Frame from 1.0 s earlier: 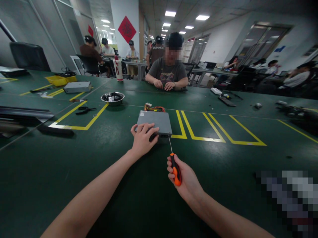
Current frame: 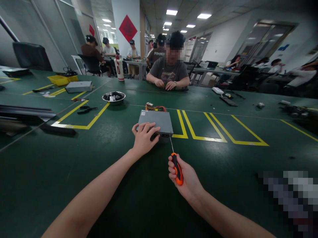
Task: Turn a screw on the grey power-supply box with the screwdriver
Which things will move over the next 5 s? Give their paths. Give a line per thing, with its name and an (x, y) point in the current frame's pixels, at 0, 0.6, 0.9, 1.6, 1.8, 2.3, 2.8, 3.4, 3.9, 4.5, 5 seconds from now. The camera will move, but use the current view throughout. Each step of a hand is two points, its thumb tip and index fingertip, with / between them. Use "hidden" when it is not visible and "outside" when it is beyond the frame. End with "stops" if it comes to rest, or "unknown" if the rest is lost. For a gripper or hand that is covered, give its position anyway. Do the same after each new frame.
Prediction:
orange and black screwdriver: (177, 165) (176, 165) (177, 164) (177, 165) (177, 164) (172, 168) (168, 163) (168, 163) (168, 163) (165, 163) (165, 163)
right hand: (175, 155)/(170, 158) (175, 155)/(169, 157) (175, 155)/(171, 157) (176, 154)/(169, 156) (175, 154)/(172, 156) (172, 156)/(165, 160) (167, 153)/(161, 158) (168, 153)/(162, 158) (165, 154)/(165, 158) (163, 156)/(162, 158) (162, 156)/(161, 158)

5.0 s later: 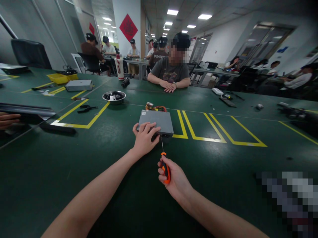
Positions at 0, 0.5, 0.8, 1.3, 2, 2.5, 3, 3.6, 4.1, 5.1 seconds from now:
orange and black screwdriver: (166, 164) (166, 164) (165, 165) (165, 163) (166, 163) (166, 164) (166, 164) (165, 164) (166, 163) (178, 166)
right hand: (163, 156)/(161, 159) (164, 157)/(162, 158) (166, 156)/(159, 159) (166, 156)/(159, 159) (165, 155)/(161, 157) (164, 155)/(162, 157) (165, 155)/(162, 157) (166, 155)/(160, 157) (167, 155)/(159, 157) (175, 157)/(172, 160)

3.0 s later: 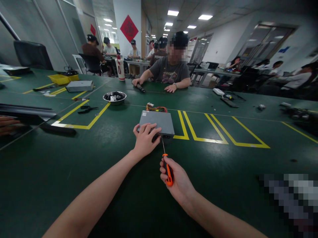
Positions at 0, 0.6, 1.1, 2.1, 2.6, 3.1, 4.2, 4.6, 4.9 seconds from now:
orange and black screwdriver: (167, 165) (166, 165) (167, 165) (179, 168) (175, 167) (176, 167) stops
right hand: (166, 157)/(163, 158) (166, 157)/(160, 159) (168, 157)/(160, 158) (176, 158)/(173, 161) (175, 158)/(168, 159) (177, 158)/(170, 160) (177, 157)/(172, 158) (177, 158)/(171, 158) (175, 158)/(174, 161)

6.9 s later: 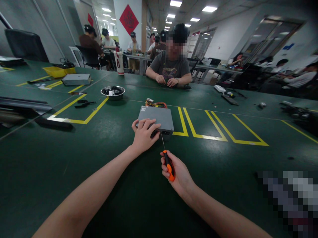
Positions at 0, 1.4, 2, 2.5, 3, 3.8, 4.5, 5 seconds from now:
orange and black screwdriver: (168, 161) (163, 161) (165, 160) (164, 160) (162, 160) stops
right hand: (167, 152)/(163, 155) (164, 184)/(155, 178) (165, 184)/(156, 171) (164, 184)/(156, 171) (162, 184)/(157, 170) (159, 184)/(158, 172) (159, 186)/(157, 169) (160, 186)/(157, 168)

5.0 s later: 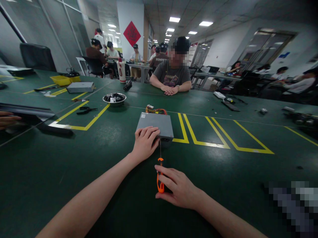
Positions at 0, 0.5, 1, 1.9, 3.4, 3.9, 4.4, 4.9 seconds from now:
orange and black screwdriver: (160, 169) (161, 169) (161, 169) (162, 169) (181, 170) (173, 170) (174, 170) (170, 170)
right hand: (159, 197)/(156, 177) (159, 197)/(157, 177) (160, 195)/(156, 176) (161, 190)/(158, 178) (178, 180)/(176, 177) (171, 191)/(166, 177) (170, 193)/(168, 178) (166, 199)/(165, 179)

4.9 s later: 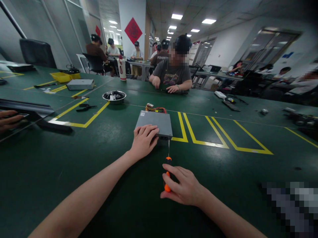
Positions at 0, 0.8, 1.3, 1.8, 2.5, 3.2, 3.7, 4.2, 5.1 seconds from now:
orange and black screwdriver: (168, 169) (169, 169) (170, 168) (169, 168) (170, 169) (176, 169) (173, 169) (175, 169) (179, 168)
right hand: (164, 196)/(163, 177) (165, 196)/(163, 177) (166, 193)/(163, 177) (165, 193)/(162, 177) (167, 187)/(163, 176) (172, 178)/(168, 172) (173, 178)/(166, 173) (178, 176)/(169, 171) (179, 173)/(173, 165)

